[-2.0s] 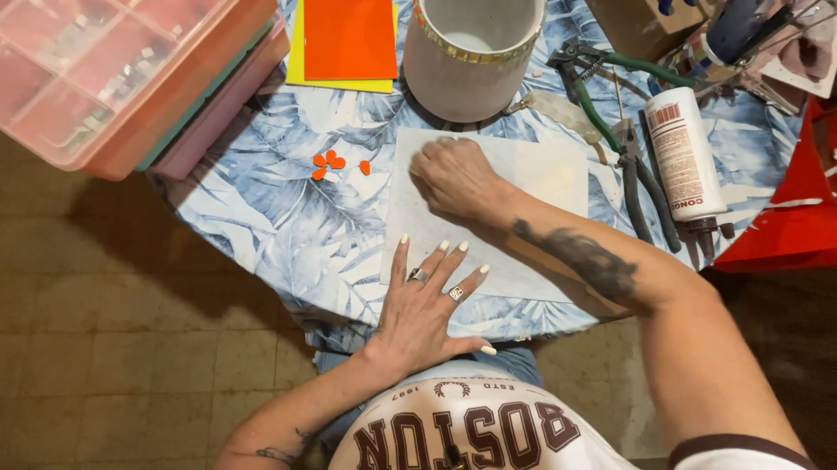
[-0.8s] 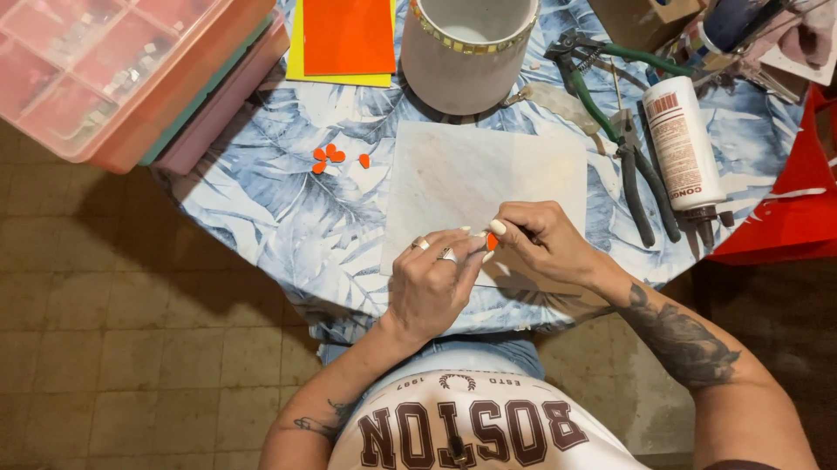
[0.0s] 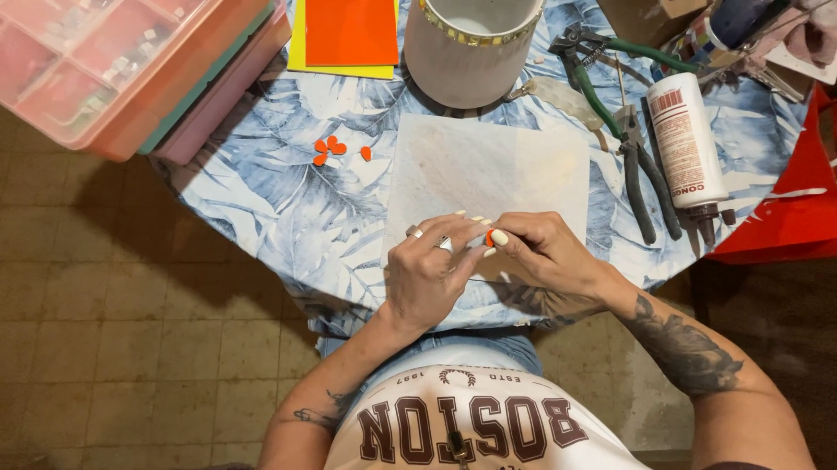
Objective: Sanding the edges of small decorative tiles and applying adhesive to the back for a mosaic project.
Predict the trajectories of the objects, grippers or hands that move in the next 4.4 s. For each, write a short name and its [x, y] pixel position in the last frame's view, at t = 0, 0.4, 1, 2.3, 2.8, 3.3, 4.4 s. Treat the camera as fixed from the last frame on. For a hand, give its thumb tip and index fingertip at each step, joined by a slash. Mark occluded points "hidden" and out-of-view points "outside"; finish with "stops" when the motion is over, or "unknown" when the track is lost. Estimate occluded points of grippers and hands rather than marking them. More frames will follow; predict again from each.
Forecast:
small orange petal-shaped tile: [489, 238] hidden hidden [515, 214] hidden hidden [483, 233]
left hand: [486, 247]/[484, 225] [486, 306]/[476, 255] [486, 323]/[475, 252] [490, 324]/[479, 252] [485, 327]/[474, 255] [487, 323]/[473, 251] [476, 238]/[479, 226]
right hand: [494, 231]/[502, 255] [538, 257]/[549, 259] [492, 236]/[509, 235] [519, 211]/[529, 234] [434, 180]/[447, 183] [580, 232]/[582, 235] [488, 231]/[497, 247]

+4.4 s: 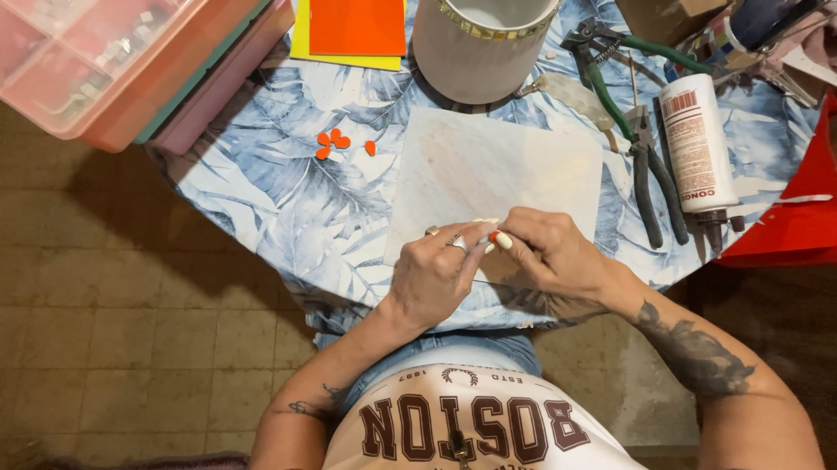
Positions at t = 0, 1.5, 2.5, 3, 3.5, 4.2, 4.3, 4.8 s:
left hand: [486, 241]/[490, 228] [488, 288]/[477, 235] [489, 296]/[485, 261] [491, 314]/[482, 260] [502, 310]/[483, 253] [492, 254]/[490, 231] [494, 257]/[490, 239] [483, 308]/[476, 256]
right hand: [499, 234]/[506, 250] [533, 234]/[542, 237] [543, 266]/[555, 260] [427, 153]/[441, 155] [562, 230]/[566, 235] [506, 233]/[506, 257] [501, 241]/[504, 259] [482, 227]/[494, 228]

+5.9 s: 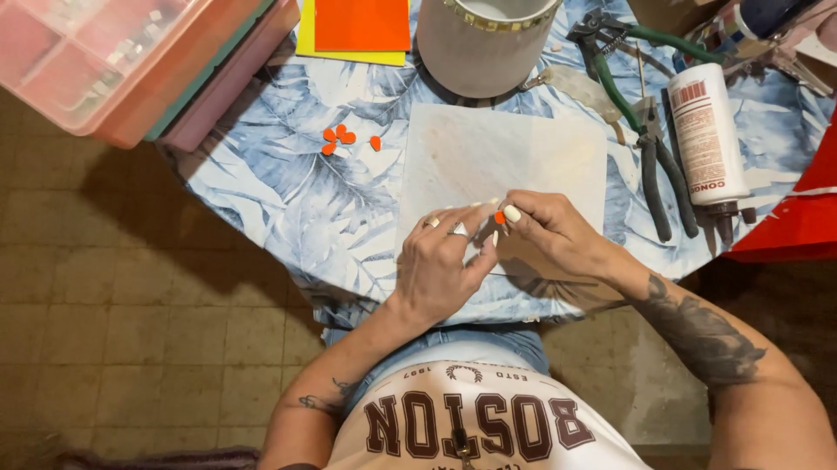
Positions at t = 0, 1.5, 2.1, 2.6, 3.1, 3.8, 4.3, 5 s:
small orange petal-shaped tile: [500, 218] hidden hidden [523, 213] [511, 220] [542, 228] hidden hidden
left hand: [490, 238]/[493, 203] [495, 303]/[485, 241] [493, 310]/[484, 242] [502, 258]/[498, 208] [503, 233]/[512, 206] [509, 263]/[507, 232] [497, 296]/[486, 241] [497, 306]/[485, 241]
right hand: [506, 211]/[504, 235] [516, 232]/[519, 228] [468, 185]/[477, 181] [529, 208]/[530, 222] [517, 213]/[516, 238] [545, 237]/[546, 238] [447, 151]/[455, 156] [453, 168]/[463, 171]

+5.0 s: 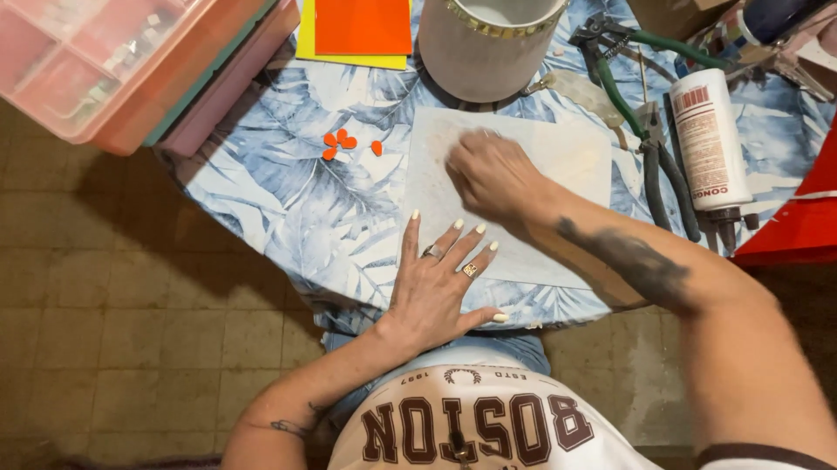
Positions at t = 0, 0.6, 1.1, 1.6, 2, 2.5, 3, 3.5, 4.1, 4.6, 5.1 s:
small orange petal-shaped tile: hidden hidden [520, 234] [534, 246] [524, 242] [512, 238] [500, 232] [500, 235] [528, 239] stops
left hand: [503, 316]/[490, 251] [507, 288]/[495, 235] [508, 251]/[516, 218] [517, 277]/[510, 241] [503, 305]/[494, 253] [505, 312]/[495, 253] [485, 253]/[493, 209] [491, 248]/[499, 221] [491, 283]/[487, 249] [488, 296]/[482, 250] [494, 295]/[485, 247]
right hand: [456, 176]/[466, 179] [560, 236]/[560, 240] [520, 228]/[525, 252] [539, 249]/[542, 252] [472, 201]/[487, 205] [571, 252]/[578, 249] [508, 231]/[502, 246] [509, 228]/[506, 252] [537, 241]/[548, 247] [493, 212]/[501, 217] [579, 251]/[579, 248]

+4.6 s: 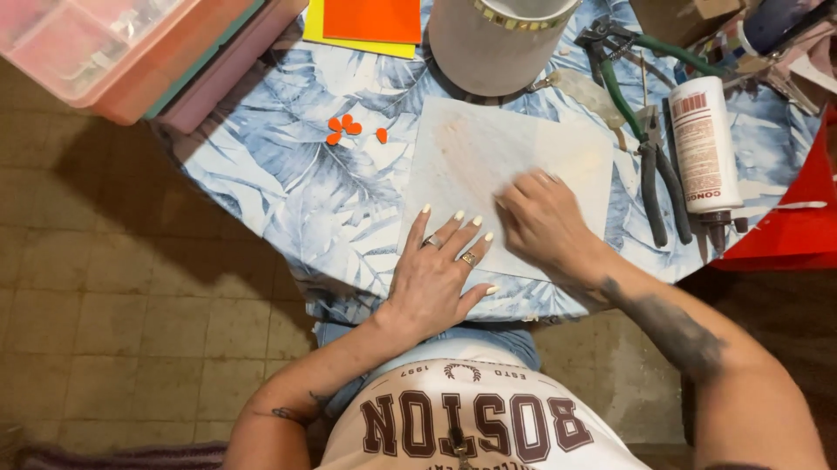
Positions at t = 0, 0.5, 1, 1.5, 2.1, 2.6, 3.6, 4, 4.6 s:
small orange petal-shaped tile: [532, 230] [531, 229] [529, 227] [527, 226] hidden hidden hidden [506, 200] [507, 201]
left hand: [493, 286]/[490, 240] [500, 284]/[492, 237] [526, 237]/[521, 220] [518, 247]/[506, 229] [501, 300]/[492, 246] [504, 309]/[494, 247] [509, 286]/[496, 228] [499, 215]/[504, 184] [495, 216]/[509, 179]
right hand: [501, 203]/[508, 209] [582, 246]/[583, 244] [540, 224]/[555, 246] [530, 219]/[540, 239] [493, 204]/[494, 203] [451, 193]/[451, 190] [554, 217]/[552, 222] [515, 196]/[503, 221] [515, 197]/[498, 221]

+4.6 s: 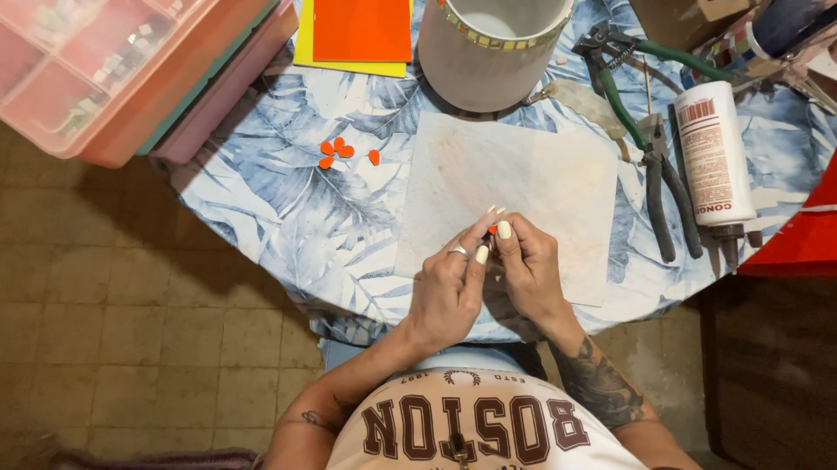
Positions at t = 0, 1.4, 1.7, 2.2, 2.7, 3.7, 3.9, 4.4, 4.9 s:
small orange petal-shaped tile: [493, 230] [503, 247] [502, 245] [499, 250] [491, 255] [500, 261] [497, 262] hidden hidden
left hand: [479, 248]/[493, 209] [488, 268]/[496, 229] [488, 266]/[496, 235] [494, 255]/[495, 242] [479, 263]/[488, 244] [495, 279]/[494, 245] [488, 274]/[490, 248] [482, 287]/[480, 255] [476, 293]/[476, 259]
right hand: [502, 225]/[487, 247] [511, 238]/[502, 262] [512, 239]/[497, 261] [509, 251]/[491, 267] [506, 253]/[486, 269] [508, 250]/[502, 273] [508, 254]/[502, 278] [520, 248]/[524, 245] [450, 180]/[457, 180]

